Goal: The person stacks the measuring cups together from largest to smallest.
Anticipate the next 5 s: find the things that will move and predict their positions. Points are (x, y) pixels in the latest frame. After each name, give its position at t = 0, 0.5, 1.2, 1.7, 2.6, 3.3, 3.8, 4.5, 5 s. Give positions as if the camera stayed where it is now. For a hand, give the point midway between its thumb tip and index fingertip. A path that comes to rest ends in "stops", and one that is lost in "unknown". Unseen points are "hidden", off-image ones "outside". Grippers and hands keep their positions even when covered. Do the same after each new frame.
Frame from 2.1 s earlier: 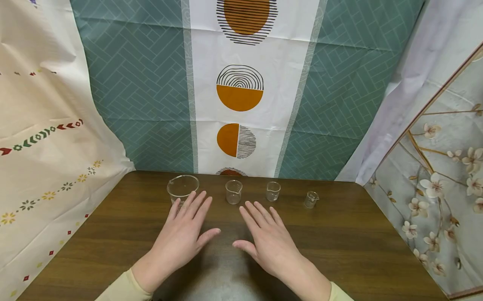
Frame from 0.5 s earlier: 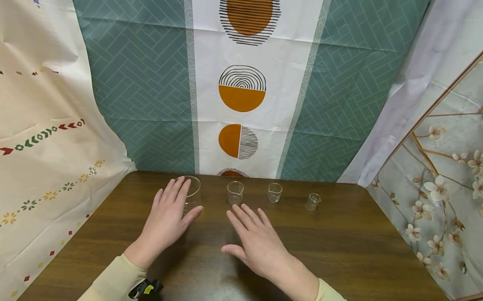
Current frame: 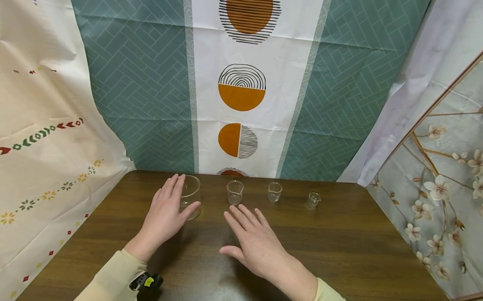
large clear glass beaker: (187, 196) (187, 196) (187, 196) (189, 197) (202, 206) (213, 213) (212, 214) (215, 217) (220, 221)
left hand: (188, 190) (183, 186) (183, 193) (187, 201) (200, 214) (211, 216) (202, 202) (208, 206) (213, 211)

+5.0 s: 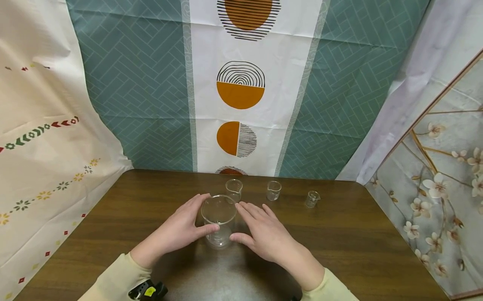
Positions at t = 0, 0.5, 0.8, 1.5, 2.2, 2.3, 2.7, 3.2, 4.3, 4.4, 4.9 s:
large clear glass beaker: (220, 221) (223, 225) (225, 228) (228, 232) stops
left hand: (212, 210) (216, 216) (218, 219) (221, 223) (224, 223) stops

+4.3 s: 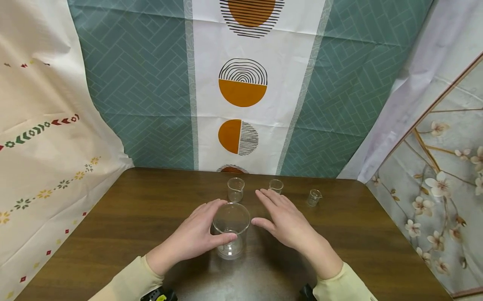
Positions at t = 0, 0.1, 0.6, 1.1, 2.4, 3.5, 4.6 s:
right hand: (253, 207) (252, 204) (254, 195) (247, 189) (237, 184) (233, 182) (232, 185)

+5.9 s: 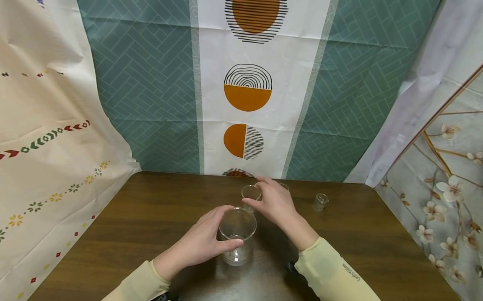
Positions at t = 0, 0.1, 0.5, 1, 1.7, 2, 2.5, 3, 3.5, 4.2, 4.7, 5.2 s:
medium clear glass beaker: (251, 197) (252, 198) (255, 199) (258, 201) (262, 200) (265, 199) (267, 198) (266, 200) (260, 202) (252, 204) (249, 204) (247, 205)
right hand: (247, 194) (248, 195) (251, 196) (254, 197) (258, 198) (261, 196) (264, 195) (262, 197) (255, 200) (248, 202) (245, 202) (243, 203)

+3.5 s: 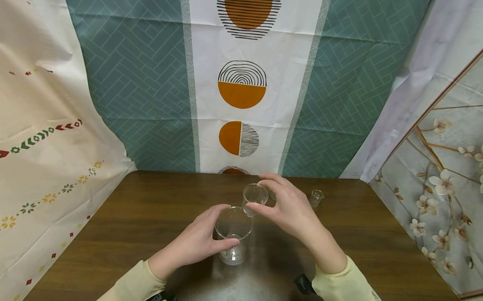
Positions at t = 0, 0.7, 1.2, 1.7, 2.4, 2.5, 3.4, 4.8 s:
medium clear glass beaker: (255, 199) (247, 201) (244, 202) (242, 203) (238, 214) (238, 214) (235, 223) (234, 226)
right hand: (250, 197) (243, 200) (240, 200) (238, 201) (233, 212) (233, 213) (230, 220) (230, 224)

